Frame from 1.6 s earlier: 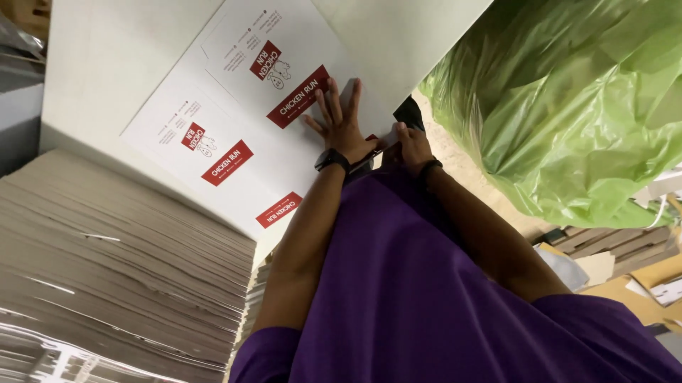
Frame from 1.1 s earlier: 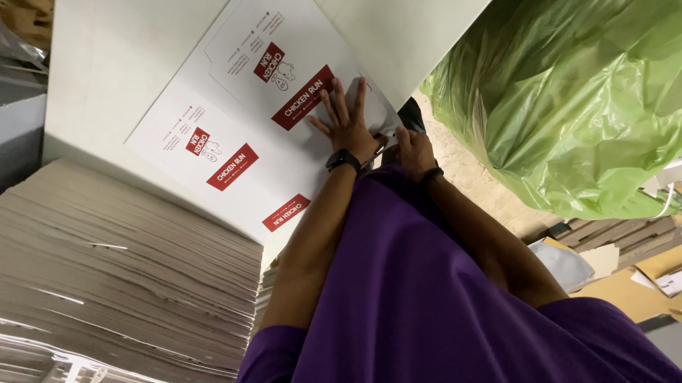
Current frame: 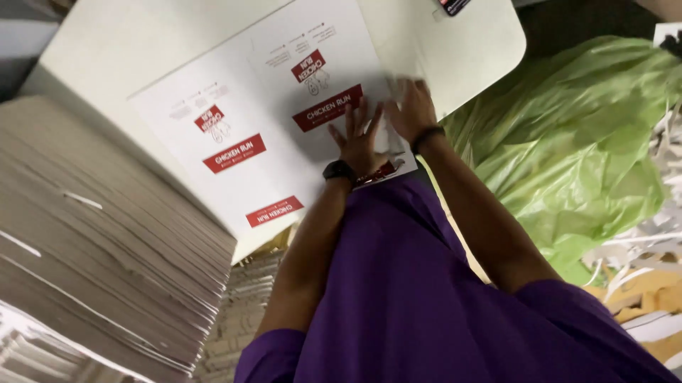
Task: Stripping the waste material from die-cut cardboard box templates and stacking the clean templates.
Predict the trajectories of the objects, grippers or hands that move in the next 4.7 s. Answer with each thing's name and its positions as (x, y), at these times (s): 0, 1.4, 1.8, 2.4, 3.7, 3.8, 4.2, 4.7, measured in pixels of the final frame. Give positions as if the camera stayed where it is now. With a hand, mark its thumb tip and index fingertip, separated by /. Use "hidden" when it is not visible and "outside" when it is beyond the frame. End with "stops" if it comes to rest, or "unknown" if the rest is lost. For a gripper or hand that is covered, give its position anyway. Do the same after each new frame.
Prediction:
Chicken Run box template: (328, 109) (318, 98) (317, 93) (312, 88) (303, 103) (303, 103) (303, 103) (300, 93)
Chicken Run box template: (234, 153) (225, 146) (223, 143) (219, 144) (221, 153) (223, 148) (234, 159) (191, 176)
white cardboard waste frame: (279, 127) (274, 129) (269, 121) (268, 123) (274, 121) (277, 116) (280, 121) (262, 135)
left hand: (386, 158)/(380, 108) (342, 56)/(281, 37) (351, 57)/(283, 39) (358, 71)/(283, 36) (257, 58)/(210, 24) (259, 54)/(227, 19) (239, 51)/(223, 65) (250, 130)/(246, 139)
right hand: (388, 107)/(396, 87) (348, 70)/(356, 70) (326, 8)/(332, 6) (349, 51)/(351, 59) (331, 69)/(334, 60) (332, 73)/(336, 61) (341, 76)/(344, 71) (293, 122)/(307, 136)

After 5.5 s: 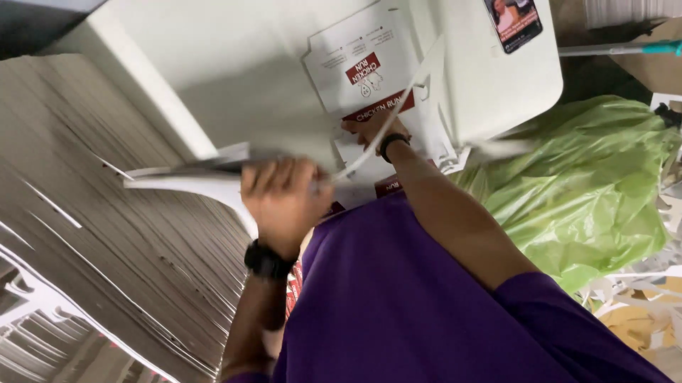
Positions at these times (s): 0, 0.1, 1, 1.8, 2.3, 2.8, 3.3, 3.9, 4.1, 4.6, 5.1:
Chicken Run box template: (378, 107) (380, 106) (395, 118) (400, 109) (400, 109) (400, 109) (400, 109) (399, 104) (398, 122) (355, 243) outside
Chicken Run box template: (240, 191) (260, 184) (298, 167) (310, 172) (310, 172) (304, 170) (305, 166) (309, 170) (308, 161) (312, 127) (298, 131)
white cardboard waste frame: (325, 179) (324, 144) (340, 136) (348, 123) (351, 129) (347, 133) (347, 128) (354, 145) (357, 153) (358, 106) (346, 84)
left hand: (317, 167)/(307, 176) (336, 137)/(300, 121) (366, 204)/(368, 209) (404, 184)/(395, 190) (404, 191)/(404, 198) (383, 199)/(398, 214) (366, 198)/(376, 205) (407, 168)/(406, 167) (397, 189)/(394, 187) (358, 301)/(365, 302) outside
right hand: (351, 129)/(362, 141) (352, 131)/(363, 141) (379, 165)/(390, 169) (399, 205)/(420, 193) (395, 203)/(417, 191) (400, 194)/(416, 189) (398, 199)/(419, 190) (427, 187)/(421, 182) (416, 171)/(407, 175) (431, 118)/(425, 120) (436, 116)/(431, 108)

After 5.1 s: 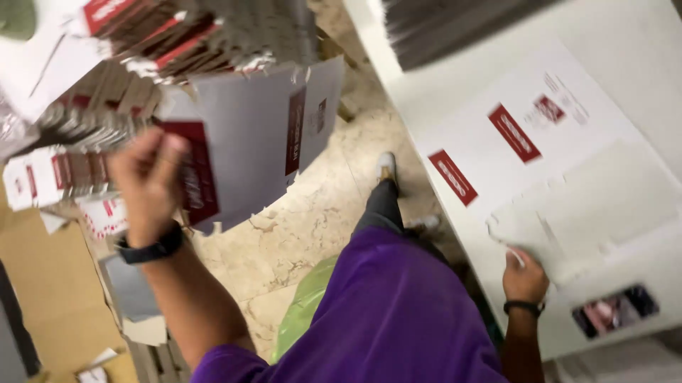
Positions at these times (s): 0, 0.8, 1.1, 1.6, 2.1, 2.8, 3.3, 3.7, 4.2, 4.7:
Chicken Run box template: (272, 136) outside outside hidden hidden hidden hidden hidden hidden hidden
Chicken Run box template: (514, 133) (514, 133) (514, 133) (499, 148) (486, 152) (497, 148) (498, 149) (498, 149) (498, 148) (519, 142)
white cardboard waste frame: (549, 179) (554, 172) (550, 173) (527, 194) (511, 193) (527, 185) (532, 186) (529, 187) (525, 189) (535, 185)
left hand: (179, 136)/(170, 164) outside (81, 19)/(102, 32) (430, 176)/(421, 179) (416, 186)/(411, 187) (434, 199)/(435, 205) (431, 171)/(421, 185) (414, 163)/(395, 159) (472, 129)/(478, 102) (491, 197)/(543, 158)
right hand: (511, 256)/(515, 251) (509, 259)/(511, 256) (499, 257)/(501, 251) (463, 263)/(461, 257) (460, 244)/(473, 232) (447, 196)/(474, 151) (447, 196)/(474, 153) (492, 177)/(517, 164) (546, 169)/(551, 183) (548, 166)/(550, 179)

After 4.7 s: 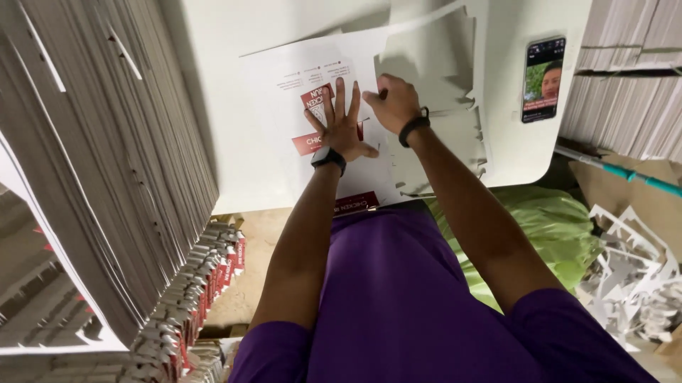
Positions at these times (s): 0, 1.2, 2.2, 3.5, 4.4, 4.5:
white cardboard waste frame: (382, 119) (382, 114) (371, 108) (371, 117) (367, 134) (365, 133)
left hand: (377, 158)/(356, 89) (321, 115)/(285, 103) (264, 120)/(264, 135) (250, 133)/(270, 146) (302, 223)/(316, 238) (291, 211)/(310, 222)
right hand: (367, 97)/(382, 102) (363, 102)/(361, 104) (281, 131)/(267, 87) (292, 166)/(306, 110) (292, 163)/(302, 105) (284, 167)/(301, 108)

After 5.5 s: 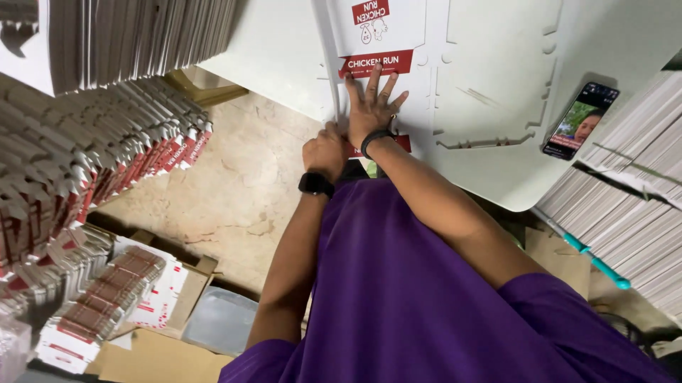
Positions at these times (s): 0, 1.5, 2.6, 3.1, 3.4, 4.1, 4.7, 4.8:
white cardboard waste frame: (426, 62) (430, 55) (401, 67) (392, 70) (390, 70) (393, 69) (408, 67) (415, 66)
left hand: (335, 136)/(330, 130) (356, 139)/(351, 152) (404, 138)/(416, 91) (375, 145)/(403, 92) (380, 148)/(396, 89) (372, 147)/(393, 87) (370, 142)/(395, 88) (367, 138)/(394, 87)
right hand: (346, 126)/(349, 73) (356, 129)/(347, 74) (396, 146)/(379, 153) (371, 151)/(366, 155) (385, 149)/(369, 156) (380, 146)/(364, 150) (385, 141)/(370, 158) (385, 140)/(368, 157)

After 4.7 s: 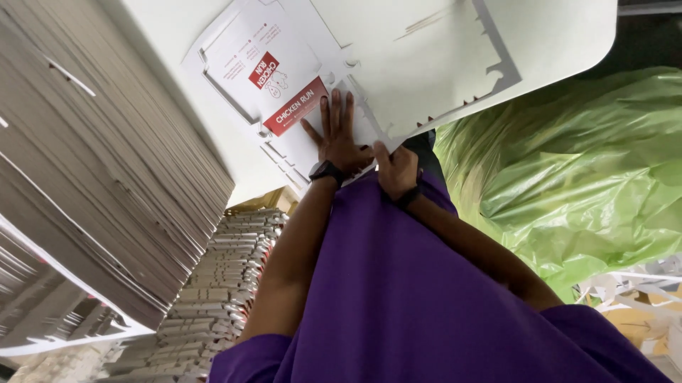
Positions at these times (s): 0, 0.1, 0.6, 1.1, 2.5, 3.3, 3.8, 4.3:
white cardboard waste frame: (341, 69) (343, 66) (343, 73) (339, 68) (339, 61) (369, 53) (360, 100) (367, 148)
left hand: (371, 149)/(348, 95) (367, 147)/(347, 95) (282, 141)/(257, 117) (268, 138)/(250, 113) (252, 146)/(244, 131) (259, 213)/(271, 170) (270, 277)/(275, 245) (264, 308)/(272, 267)
right hand: (380, 140)/(383, 161) (376, 142)/(378, 164) (382, 142)/(382, 163) (388, 136)/(384, 162) (444, 19)/outside (465, 8)/outside (475, 19)/outside (502, 27)/(471, 7)

